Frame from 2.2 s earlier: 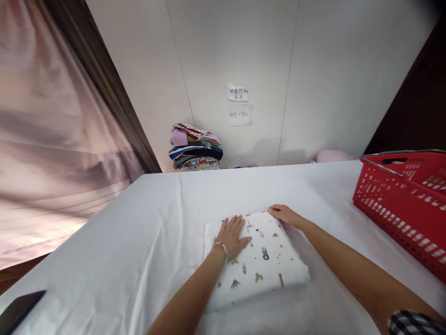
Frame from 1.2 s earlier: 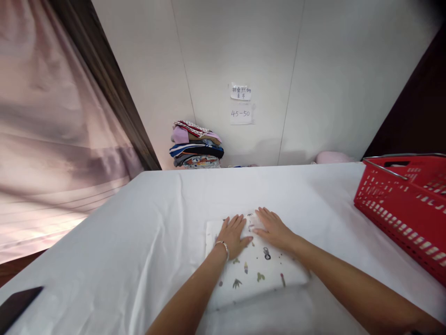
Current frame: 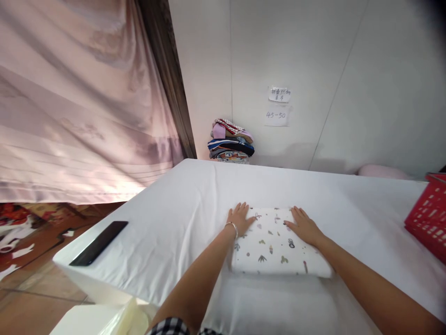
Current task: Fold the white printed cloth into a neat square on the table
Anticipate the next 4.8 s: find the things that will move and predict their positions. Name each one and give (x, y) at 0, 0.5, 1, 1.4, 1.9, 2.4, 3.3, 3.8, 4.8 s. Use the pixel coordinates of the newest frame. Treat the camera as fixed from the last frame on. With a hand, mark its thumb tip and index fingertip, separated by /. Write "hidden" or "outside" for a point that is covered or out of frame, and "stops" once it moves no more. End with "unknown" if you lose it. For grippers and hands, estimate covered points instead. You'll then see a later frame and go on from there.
white printed folded cloth: (278, 242) (278, 242) (275, 241) (285, 234) (290, 233) (288, 231) (288, 232) (287, 230) (281, 238)
left hand: (257, 218)/(251, 206) (251, 214)/(245, 204) (239, 228)/(233, 221) (257, 241)/(255, 244) (246, 221)/(243, 219) (245, 220)/(245, 221) (270, 210)/(267, 208) (264, 205)/(262, 206) (270, 199)/(269, 201)
right hand: (287, 221)/(292, 209) (276, 236)/(277, 221) (287, 278)/(278, 248) (326, 243)/(309, 228) (276, 274)/(268, 253) (277, 270)/(268, 253) (279, 271)/(266, 254) (276, 279)/(266, 256) (317, 228)/(327, 220)

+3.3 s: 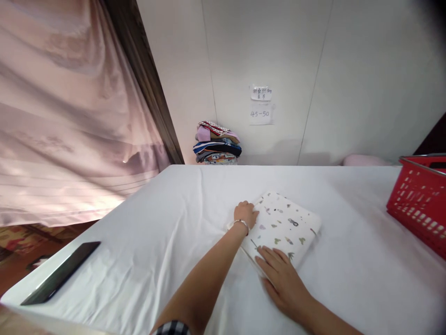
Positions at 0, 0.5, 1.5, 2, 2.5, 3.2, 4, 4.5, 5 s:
white printed folded cloth: (277, 232) (276, 230) (272, 240) (273, 241) (273, 242) (273, 243) (272, 240) (272, 238) (274, 236)
left hand: (258, 211)/(255, 209) (252, 206)/(250, 207) (259, 199)/(258, 201) (272, 195)/(268, 196) (267, 192)/(265, 196) (267, 189)/(266, 191) (266, 193)/(263, 196) (261, 196)/(259, 201) (257, 200)/(256, 203)
right hand: (269, 277)/(255, 260) (267, 287)/(255, 262) (306, 224)/(315, 214) stops

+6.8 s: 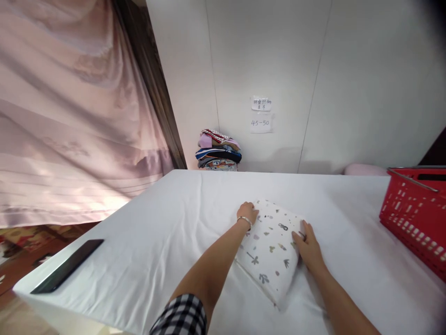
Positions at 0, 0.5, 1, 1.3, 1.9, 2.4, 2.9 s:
left hand: (257, 211)/(254, 209) (253, 206)/(252, 208) (252, 207)/(251, 209) (257, 204)/(255, 206) (256, 202)/(255, 207) (250, 210)/(248, 215) (244, 218)/(240, 223)

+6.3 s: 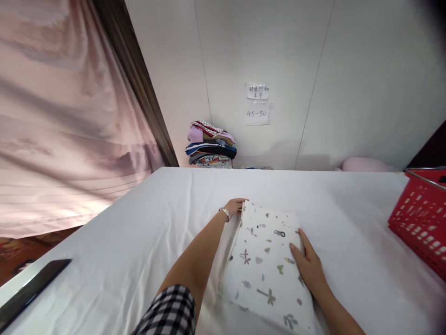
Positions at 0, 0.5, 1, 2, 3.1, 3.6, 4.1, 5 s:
left hand: (247, 205)/(249, 201) (247, 207)/(249, 204) (244, 204)/(247, 202) (248, 206)/(249, 205) (245, 206)/(241, 208) (245, 201)/(243, 208) unknown

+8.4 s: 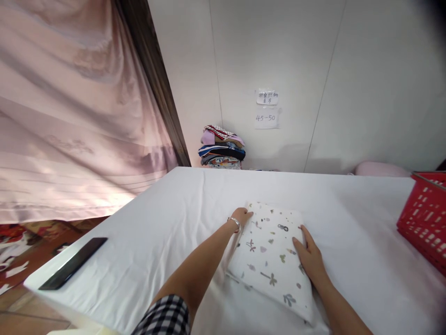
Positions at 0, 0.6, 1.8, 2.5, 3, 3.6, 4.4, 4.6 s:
white printed folded cloth: (272, 252) (271, 253) (291, 251) (294, 250) (291, 250) stops
left hand: (252, 213)/(247, 218) (253, 218)/(247, 219) (272, 267)/(266, 255) (241, 234)/(243, 232) (241, 236)/(246, 230) (242, 233)/(247, 228) (240, 241)/(245, 233) (242, 238)/(245, 232)
right hand: (295, 237)/(301, 227) (295, 238)/(301, 226) (294, 219)/(293, 201) (263, 245)/(259, 239) (251, 237)/(250, 238) (249, 233)/(248, 237) (249, 238)/(248, 240) (249, 236)/(250, 242)

